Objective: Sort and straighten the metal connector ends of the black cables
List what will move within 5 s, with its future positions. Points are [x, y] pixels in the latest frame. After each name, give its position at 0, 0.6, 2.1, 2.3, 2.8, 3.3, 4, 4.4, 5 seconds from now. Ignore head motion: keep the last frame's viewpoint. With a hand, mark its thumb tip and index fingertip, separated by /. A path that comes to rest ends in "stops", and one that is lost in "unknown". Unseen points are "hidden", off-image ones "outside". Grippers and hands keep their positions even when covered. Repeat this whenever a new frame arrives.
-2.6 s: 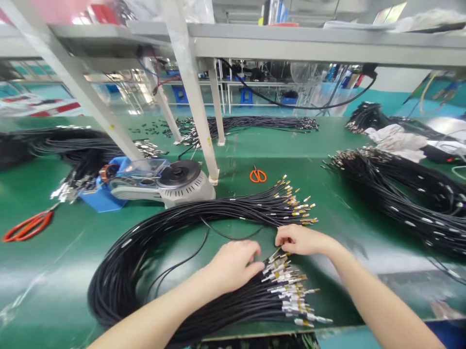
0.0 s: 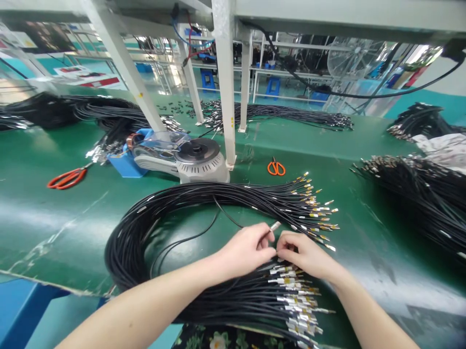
single black cable: [265, 236] [268, 241] [273, 247] [274, 247] [169, 218] hidden hidden hidden hidden
single black cable: [272, 257] [270, 249] [272, 254] [274, 255] [186, 242] hidden hidden hidden hidden
single black cable: hidden hidden hidden hidden [277, 267] [286, 258] [285, 246] [288, 248] [288, 252]
left hand: [270, 246]/[270, 241] [271, 255]/[265, 259] [277, 257]/[264, 262] [278, 255]/[266, 262] [174, 213]/[177, 210] [281, 261]/[274, 262] [280, 250]/[273, 260] [281, 253]/[274, 262] [283, 259]/[273, 265]
right hand: [280, 251]/[281, 257] [279, 243]/[281, 255] [277, 252]/[286, 265] [279, 252]/[286, 264] [294, 262]/[289, 265] [293, 246]/[296, 256] [293, 251]/[297, 266] [290, 258]/[295, 273] [289, 261]/[296, 274]

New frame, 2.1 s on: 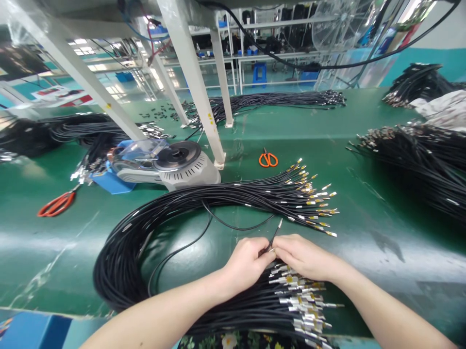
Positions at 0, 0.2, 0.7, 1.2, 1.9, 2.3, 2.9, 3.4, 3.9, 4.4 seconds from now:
single black cable: [270, 243] [270, 244] [134, 239] hidden hidden hidden hidden hidden hidden hidden
single black cable: [269, 251] [271, 252] [159, 261] hidden hidden hidden hidden hidden hidden hidden
single black cable: hidden hidden [273, 265] [278, 258] [278, 244] [281, 245] [281, 249] [281, 249] [250, 212] [269, 231]
single black cable: hidden hidden hidden hidden [279, 246] [280, 251] [280, 254] [280, 254] [245, 215] hidden
single black cable: hidden hidden hidden hidden hidden hidden hidden hidden [283, 261] [289, 244]
left hand: [275, 253]/[261, 261] [276, 252]/[263, 261] [139, 233]/[143, 228] [278, 258]/[272, 259] [277, 246]/[271, 257] [279, 249]/[272, 259] [281, 254]/[271, 263] [280, 254]/[270, 263] [259, 217]/[252, 225] [294, 245]/[294, 259]
right hand: [274, 248]/[285, 260] [276, 248]/[285, 260] [294, 255]/[289, 259] [290, 240]/[293, 250] [290, 245]/[296, 260] [288, 253]/[295, 268] [287, 256]/[296, 269] [285, 256]/[296, 268] [310, 258]/[305, 255] [308, 238]/[309, 243]

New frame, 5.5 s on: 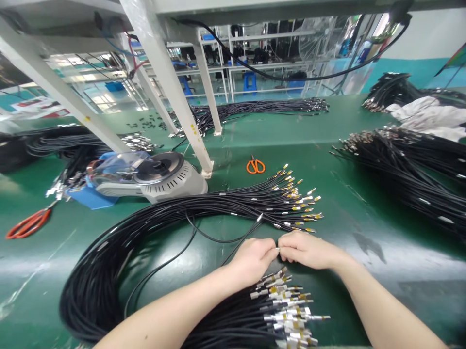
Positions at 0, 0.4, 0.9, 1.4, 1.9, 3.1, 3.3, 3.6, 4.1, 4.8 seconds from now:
single black cable: [275, 250] [275, 245] [253, 227] [245, 237] [245, 237] hidden hidden hidden hidden hidden
single black cable: hidden hidden [259, 279] [265, 264] [267, 264] [216, 256] hidden hidden hidden hidden
single black cable: hidden hidden hidden hidden hidden [253, 267] [259, 257] [260, 258] [260, 256] [217, 220]
left hand: [277, 249]/[274, 262] [275, 243]/[273, 258] [256, 238]/[257, 230] [264, 262]/[264, 277] [264, 261]/[261, 282] [223, 256]/[225, 258] [258, 269]/[254, 278] [261, 263]/[258, 279] [263, 258]/[260, 276] [222, 219]/[224, 229]
right hand: [280, 251]/[286, 264] [279, 248]/[282, 260] [271, 269]/[272, 277] [272, 262]/[278, 274] [270, 264]/[283, 274] [267, 259]/[271, 265] [268, 258]/[270, 262] [268, 256]/[273, 270] [267, 255]/[271, 269] [281, 256]/[283, 261]

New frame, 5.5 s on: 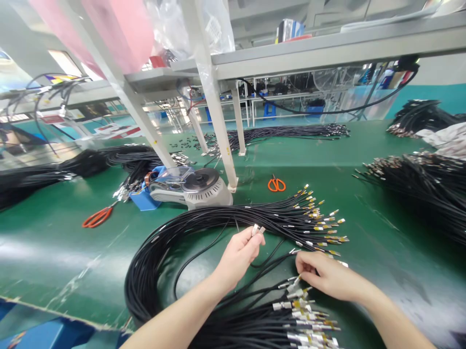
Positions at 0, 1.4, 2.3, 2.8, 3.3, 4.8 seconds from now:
single black cable: [250, 237] [270, 262] [270, 262] hidden hidden hidden
single black cable: [291, 285] [296, 279] [298, 278] [272, 260] [249, 261] hidden
single black cable: hidden hidden hidden [293, 284] [284, 284] [290, 269]
left hand: [264, 233]/[262, 245] [298, 280]/[296, 298] [295, 275]/[293, 293] [279, 254]/[283, 267] [257, 252]/[260, 266] [296, 272]/[294, 285]
right hand: [304, 273]/[306, 278] [304, 273]/[304, 275] [303, 274]/[317, 290] [303, 275]/[310, 287] [297, 276]/[294, 276] [302, 269]/[308, 284]

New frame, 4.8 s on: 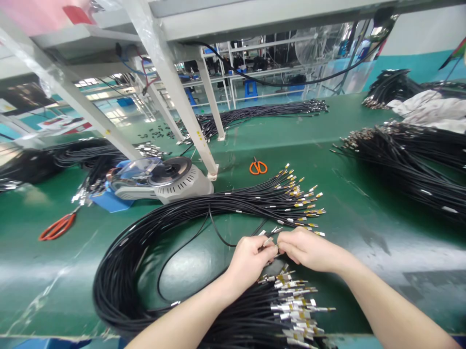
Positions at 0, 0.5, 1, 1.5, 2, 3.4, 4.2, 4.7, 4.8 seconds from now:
single black cable: [271, 247] [271, 248] [272, 246] [271, 242] [195, 246] hidden hidden hidden hidden
single black cable: hidden hidden hidden hidden [266, 263] [271, 251] [257, 252] [240, 227] hidden
left hand: [276, 249]/[274, 261] [277, 247]/[274, 259] [276, 247]/[272, 260] [275, 246]/[275, 257] [196, 234]/[197, 233] [270, 251]/[268, 267] [252, 254]/[255, 256] [242, 242]/[245, 232] [253, 249]/[253, 242]
right hand: [282, 245]/[287, 258] [281, 240]/[290, 257] [280, 244]/[290, 256] [281, 240]/[283, 253] [280, 252]/[276, 256] [278, 248]/[280, 259] [269, 248]/[261, 251] [278, 253]/[276, 256] [279, 253]/[277, 257]

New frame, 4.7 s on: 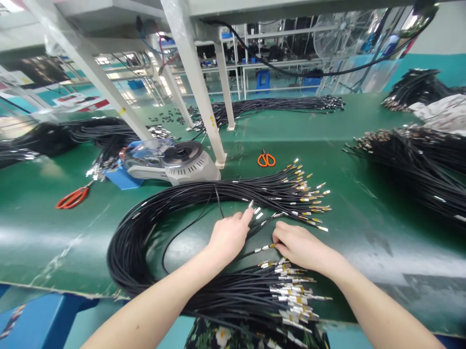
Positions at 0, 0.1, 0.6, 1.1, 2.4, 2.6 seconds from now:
single black cable: [258, 250] [260, 250] [269, 242] [271, 242] [210, 237] [153, 222]
left hand: [247, 229]/[251, 220] [257, 236]/[257, 230] [270, 239]/[270, 253] [272, 240]/[272, 254] [209, 210]/[218, 212] [131, 199]/[141, 197]
right hand: [280, 243]/[279, 245] [282, 243]/[280, 246] [280, 236]/[283, 248] [276, 238]/[282, 250] [290, 251]/[288, 254] [290, 256]/[292, 260]

